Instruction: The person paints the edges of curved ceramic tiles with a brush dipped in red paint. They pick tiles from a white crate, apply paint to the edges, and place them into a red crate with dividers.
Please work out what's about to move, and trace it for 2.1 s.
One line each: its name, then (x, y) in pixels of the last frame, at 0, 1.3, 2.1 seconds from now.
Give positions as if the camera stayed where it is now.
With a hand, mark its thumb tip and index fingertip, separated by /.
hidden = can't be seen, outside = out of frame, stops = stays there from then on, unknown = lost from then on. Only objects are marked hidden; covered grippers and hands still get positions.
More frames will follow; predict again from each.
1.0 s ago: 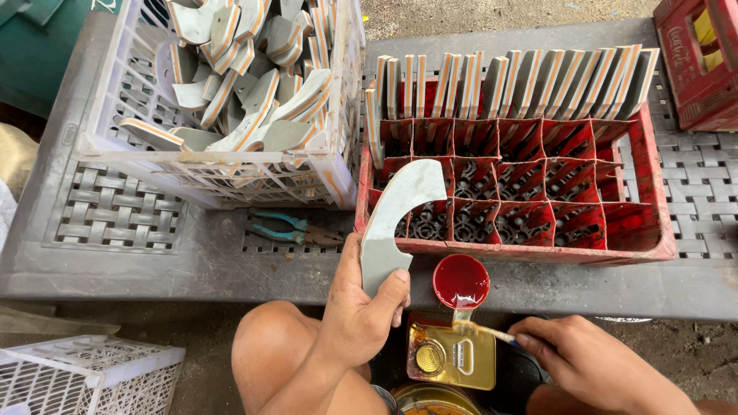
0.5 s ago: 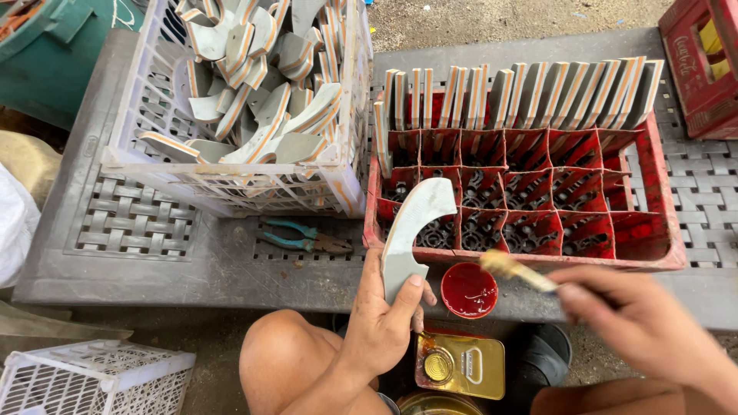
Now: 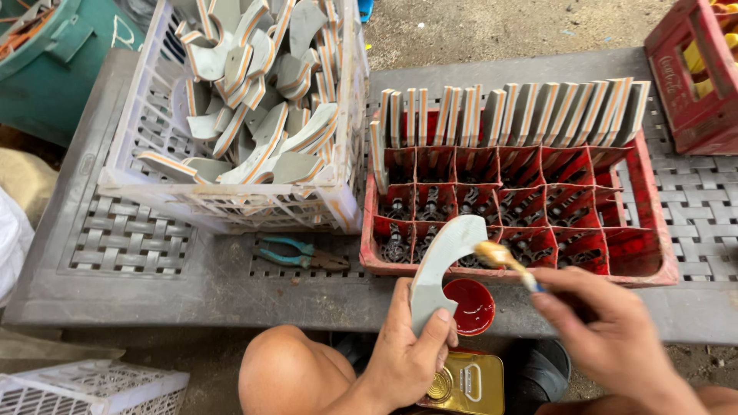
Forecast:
small paint brush: (519, 269) (490, 264) (495, 273)
right hand: (538, 306)/(534, 279) (508, 279)/(516, 256) (523, 292)/(511, 270)

